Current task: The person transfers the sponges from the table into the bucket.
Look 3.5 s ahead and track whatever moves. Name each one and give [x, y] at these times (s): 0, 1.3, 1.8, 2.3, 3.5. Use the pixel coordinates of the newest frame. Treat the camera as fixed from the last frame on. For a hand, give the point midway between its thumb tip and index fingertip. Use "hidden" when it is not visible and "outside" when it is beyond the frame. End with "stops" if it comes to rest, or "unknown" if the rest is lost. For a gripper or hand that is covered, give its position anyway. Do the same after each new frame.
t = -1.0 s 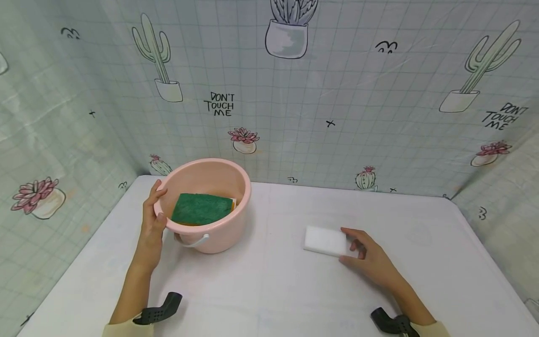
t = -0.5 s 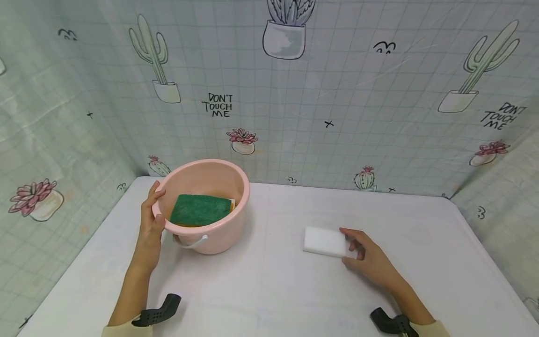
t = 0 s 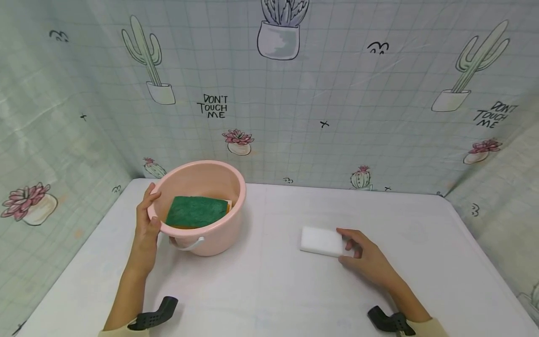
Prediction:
white rectangular sponge: [326, 242] [298, 197] [267, 185] [236, 178] [202, 181]
right hand: [338, 245] [314, 207] [286, 196] [259, 189] [218, 183]

